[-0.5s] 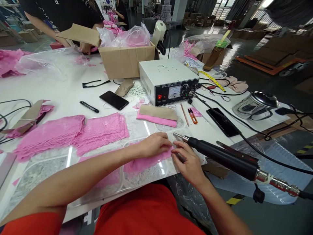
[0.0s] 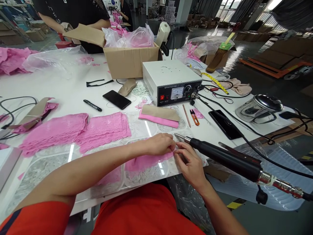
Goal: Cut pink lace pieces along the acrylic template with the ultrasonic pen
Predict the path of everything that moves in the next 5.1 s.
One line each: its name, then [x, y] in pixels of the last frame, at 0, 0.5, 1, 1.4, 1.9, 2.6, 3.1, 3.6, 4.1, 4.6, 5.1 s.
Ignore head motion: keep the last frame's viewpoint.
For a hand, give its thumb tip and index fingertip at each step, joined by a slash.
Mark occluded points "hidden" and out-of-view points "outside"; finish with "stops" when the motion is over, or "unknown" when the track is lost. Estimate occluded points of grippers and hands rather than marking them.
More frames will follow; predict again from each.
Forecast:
pink fabric piece: [147, 160] [147, 159] [146, 159] [145, 159] [145, 160] [144, 160] [152, 155] [152, 156] [142, 158] stops
left hand: [170, 150]/[170, 153] [168, 149]/[170, 152] [169, 149]/[171, 152] [171, 148]/[171, 151] [170, 149]/[169, 150] [167, 150]/[169, 155] [149, 140]/[149, 144] [62, 176]/[66, 180] [57, 184]/[63, 186] [50, 195]/[54, 195] [128, 155]/[135, 153]
right hand: [177, 153]/[174, 154] [176, 153]/[173, 153] [176, 153]/[173, 153] [174, 152]/[171, 153] [172, 151]/[171, 154] [173, 152]/[171, 153] [174, 153]/[175, 155] [171, 156]/[173, 153] [123, 173]/[119, 176] [120, 179]/[113, 183] [160, 153]/[157, 150]

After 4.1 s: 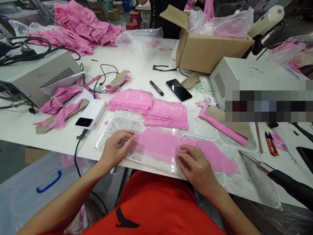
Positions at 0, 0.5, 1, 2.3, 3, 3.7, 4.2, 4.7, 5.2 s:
black ultrasonic pen: [293, 188] [293, 188] [293, 188] [293, 188] [293, 188] [293, 188] [293, 188] outside hidden
pink fabric piece: [211, 155] [211, 155] [204, 154] [211, 146] [213, 145] [211, 146] [210, 146] [212, 145] [213, 144]
pink fabric piece: [155, 144] [152, 144] [151, 138] stops
left hand: [132, 138]/[133, 141] [124, 143]/[125, 144] [186, 143]/[190, 145] [221, 166]/[230, 165] [234, 160]/[231, 163] [235, 162]/[233, 164] [238, 162]/[234, 163] [231, 166]/[234, 169] [233, 168]/[238, 170]
right hand: [180, 157]/[176, 158] [178, 160]/[172, 160] [221, 159]/[218, 153] [248, 179]/[243, 171] [248, 178]/[245, 172] [249, 179]/[248, 173] [248, 179]/[245, 171] [272, 183]/[291, 178] outside

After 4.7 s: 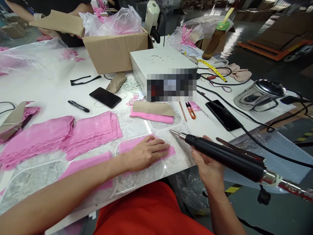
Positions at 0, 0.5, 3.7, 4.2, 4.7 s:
black ultrasonic pen: [226, 156] [241, 155] hidden hidden hidden
pink fabric piece: [142, 146] [141, 145] [151, 152] stops
left hand: [162, 157]/[169, 155] [162, 158]/[171, 155] [122, 178]/[122, 183] [122, 179]/[127, 178] [123, 182]/[132, 176]
right hand: [192, 151]/[200, 140] [230, 147]/[226, 134] unknown

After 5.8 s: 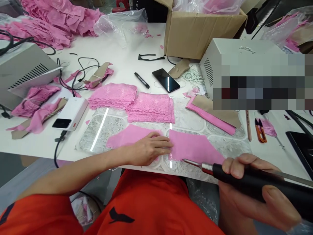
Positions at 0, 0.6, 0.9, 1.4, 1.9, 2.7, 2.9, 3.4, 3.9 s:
black ultrasonic pen: [267, 188] [255, 183] [252, 182] [243, 182] [247, 184] [235, 181] [237, 186] [231, 184] [220, 180]
left hand: [160, 154]/[172, 154] [160, 155]/[170, 156] [159, 154]/[170, 156] [152, 148]/[164, 149] [141, 150]/[153, 149] [141, 154]/[153, 154] [143, 159]/[154, 155] [145, 162]/[154, 155] [145, 166]/[154, 155]
right hand: [265, 186]/[254, 166] [236, 177]/[227, 160] [229, 174]/[222, 159] [227, 176]/[223, 165] [227, 177]/[222, 164] [229, 178]/[225, 153] [229, 180]/[225, 159] [215, 179]/[210, 163] [204, 174]/[200, 160]

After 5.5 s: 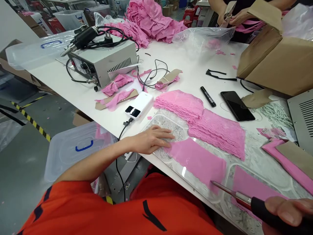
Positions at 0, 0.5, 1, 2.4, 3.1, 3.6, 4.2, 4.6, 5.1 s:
black ultrasonic pen: hidden hidden [260, 192] [281, 176] [280, 159] [276, 161] [273, 161] [261, 159] [245, 157]
left hand: [163, 144]/[171, 150] [165, 148]/[165, 152] [155, 139]/[167, 147] [159, 142]/[170, 147] [172, 153]/[179, 151] [164, 154]/[172, 152] [159, 154]/[169, 153] [158, 155]/[166, 154] [157, 156]/[165, 155]

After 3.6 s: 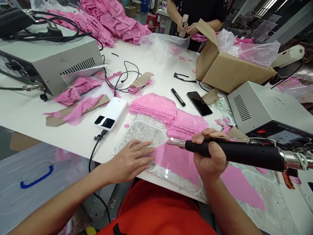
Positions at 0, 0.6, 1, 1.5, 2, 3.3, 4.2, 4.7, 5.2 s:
black ultrasonic pen: [235, 152] [233, 153] [226, 153] [216, 155] [215, 157] [257, 156] [271, 163] [294, 176] [307, 186]
left hand: [148, 165]/[155, 160] [143, 166]/[153, 162] [142, 167]/[150, 163] [141, 169]/[150, 166] [141, 169]/[149, 166] [156, 158]/[164, 152] [156, 159]/[165, 153] [155, 159]/[165, 152] [176, 160]/[181, 157]
right hand: [209, 142]/[210, 139] [206, 144]/[208, 140] [199, 144]/[201, 141] [191, 147]/[192, 143] [187, 149]/[189, 144] [228, 143]/[229, 141] [240, 150]/[240, 148] [258, 161]/[257, 156] [272, 170]/[271, 163]

